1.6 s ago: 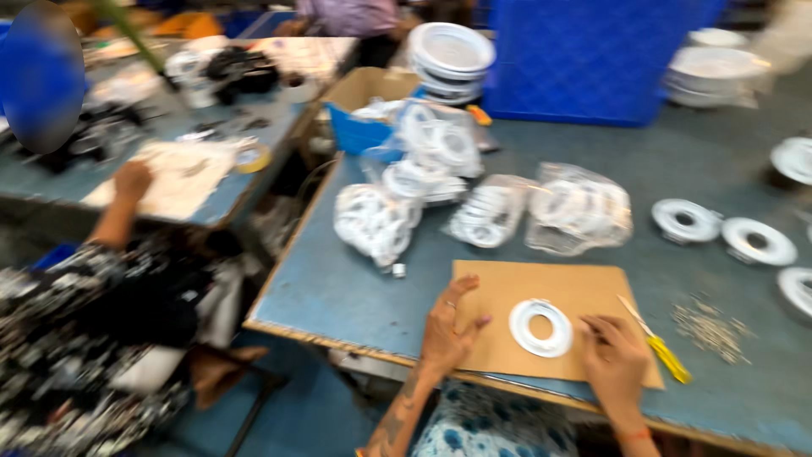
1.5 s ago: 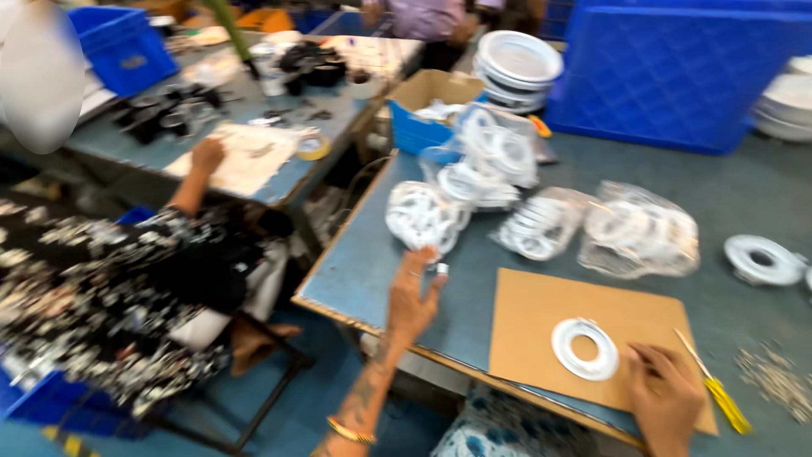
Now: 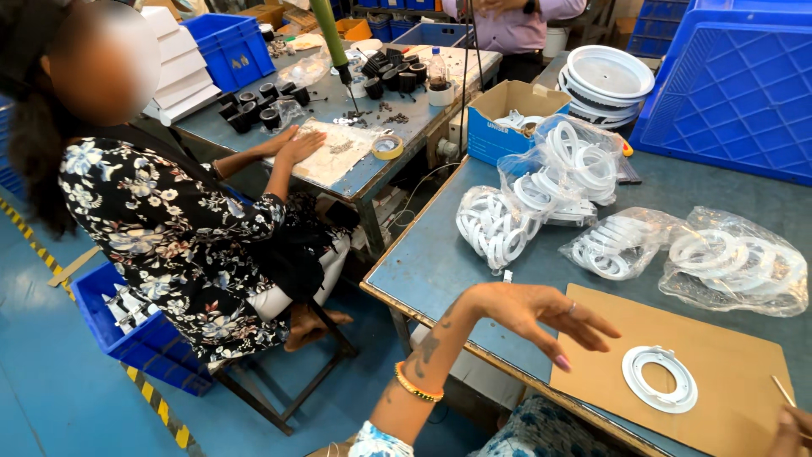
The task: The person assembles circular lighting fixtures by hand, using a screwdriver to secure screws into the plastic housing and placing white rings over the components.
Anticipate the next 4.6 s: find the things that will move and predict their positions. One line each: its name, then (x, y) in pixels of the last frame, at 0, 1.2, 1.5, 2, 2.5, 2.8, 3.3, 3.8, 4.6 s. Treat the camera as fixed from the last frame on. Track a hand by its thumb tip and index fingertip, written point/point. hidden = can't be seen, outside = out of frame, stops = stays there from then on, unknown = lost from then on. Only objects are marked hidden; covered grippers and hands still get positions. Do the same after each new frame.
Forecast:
yellow-handled screwdriver: (789, 399) outside outside outside outside outside outside outside (809, 435)
small metal screw: hidden hidden hidden hidden hidden hidden hidden (717, 376) (655, 382)
left hand: (560, 370)/(615, 335) (657, 351)/(659, 324) (723, 367)/(729, 350) outside outside outside outside (710, 376)/(715, 369) (650, 379)/(645, 358)
right hand: (748, 400)/(748, 398) outside outside outside outside outside outside outside (709, 451)/(717, 430)

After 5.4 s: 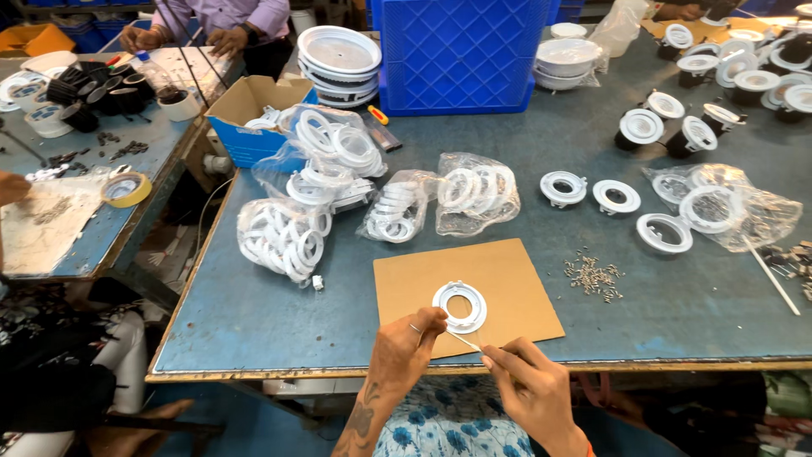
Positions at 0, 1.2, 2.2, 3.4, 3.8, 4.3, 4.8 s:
yellow-handled screwdriver: (492, 355) (502, 384) (494, 372) (498, 377) (499, 369) stops
small metal screw: (447, 328) (472, 337) stops
left hand: (441, 327)/(439, 313) (465, 341)/(459, 294) (461, 336)/(466, 322) stops
right hand: (490, 360)/(487, 347) (500, 389)/(500, 368) (502, 386)/(494, 364) (497, 375)/(498, 370) (499, 377)/(504, 366) (498, 375)/(502, 365) (501, 368)/(499, 359)

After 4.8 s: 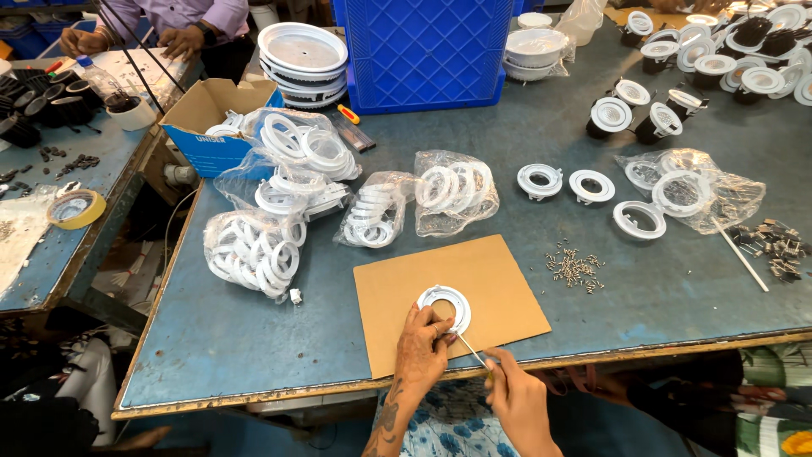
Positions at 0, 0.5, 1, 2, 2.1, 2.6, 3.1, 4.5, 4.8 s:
yellow-handled screwdriver: (487, 367) (523, 381) (533, 381) (631, 286) (631, 286) (634, 289) (632, 290) (495, 356) (496, 358)
small metal screw: hidden hidden hidden hidden hidden hidden (549, 289) (453, 326) (454, 327)
left hand: (451, 335)/(455, 319) (452, 340)/(447, 311) (457, 326)/(425, 266) (519, 289)/(525, 273) (550, 285)/(555, 278) (581, 280)/(587, 279) (538, 284)/(539, 284) (449, 321)/(454, 322) (450, 324)/(455, 327)
right hand: (488, 365)/(486, 355) (521, 381)/(526, 368) (534, 385)/(537, 372) (632, 286)/(624, 291) (630, 286)/(623, 292) (634, 288)/(629, 295) (630, 289)/(624, 293) (506, 367)/(497, 350) (507, 369)/(498, 352)

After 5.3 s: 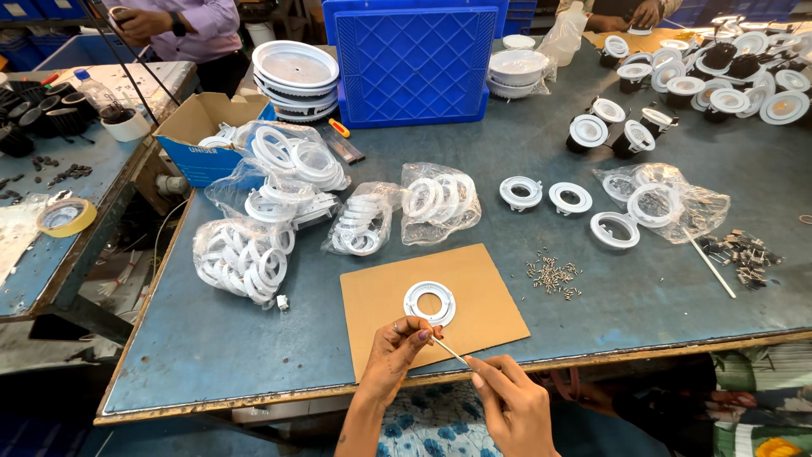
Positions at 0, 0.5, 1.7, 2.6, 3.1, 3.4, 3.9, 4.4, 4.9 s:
yellow-handled screwdriver: (469, 366) (477, 378) (514, 370) (490, 360) (484, 362) (493, 371) stops
white plastic ring housing: (429, 303) (429, 303) (443, 308) (454, 308) stops
small metal screw: (430, 335) (436, 344) (486, 327) (466, 331) stops
left hand: (428, 332)/(433, 334) (434, 343)/(437, 343) (456, 329)/(433, 277) (458, 335)/(462, 319) stops
right hand: (480, 375)/(471, 359) (483, 376)/(470, 370) (508, 375)/(509, 358) (496, 380)/(489, 354) (493, 380)/(484, 356) (489, 371)/(495, 368) (494, 369)/(493, 362) (486, 379)/(497, 365) (489, 374)/(497, 369)

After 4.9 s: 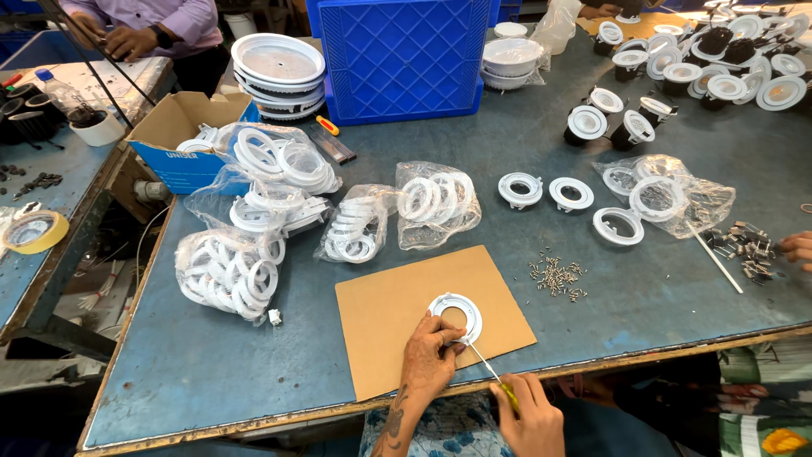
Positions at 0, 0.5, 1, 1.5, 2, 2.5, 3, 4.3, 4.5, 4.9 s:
yellow-handled screwdriver: (501, 383) (499, 378) (497, 373) (499, 374) (505, 372) (506, 380) (501, 373) (793, 317) outside outside
right hand: (496, 384)/(504, 378) (497, 383)/(503, 375) (496, 376)/(498, 372) (500, 378)/(497, 366) (505, 383)/(508, 372) (500, 382)/(509, 368) (502, 382)/(503, 370) (788, 320)/(793, 318) outside outside

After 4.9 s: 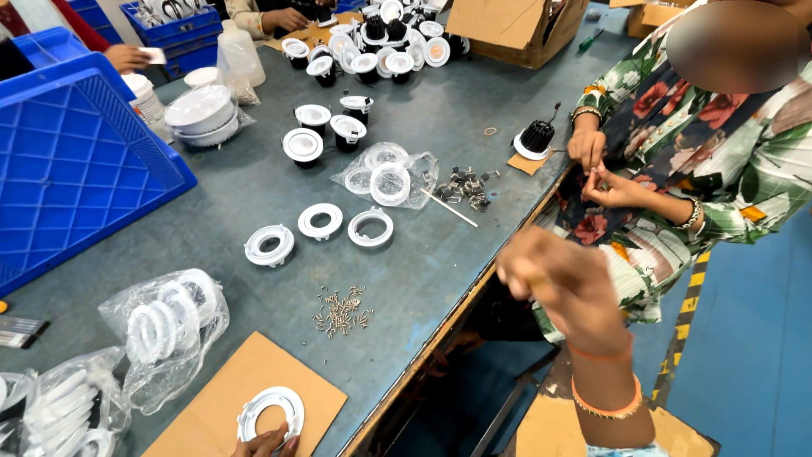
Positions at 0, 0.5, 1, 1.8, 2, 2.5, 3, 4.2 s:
yellow-handled screwdriver: (533, 273) (476, 244) (444, 272) (355, 431) (340, 451) (348, 456) (333, 430) (331, 448)
white plastic ring housing: (270, 420) (272, 416) (271, 419) (266, 421) (267, 419) (279, 410) (281, 404) (260, 436)
left hand: (293, 425)/(284, 418) (295, 438)/(285, 426) (293, 437)/(285, 424) (291, 441)/(282, 426) (290, 441)/(283, 425) (302, 425)/(292, 416) (302, 412)/(291, 402) (285, 454)/(277, 439)
right hand: (535, 295)/(516, 275) (476, 251)/(470, 239) (451, 284)/(438, 268) (359, 442)/(351, 424) outside/(342, 449) (351, 455)/(349, 449) (362, 428)/(371, 431) outside/(328, 443)

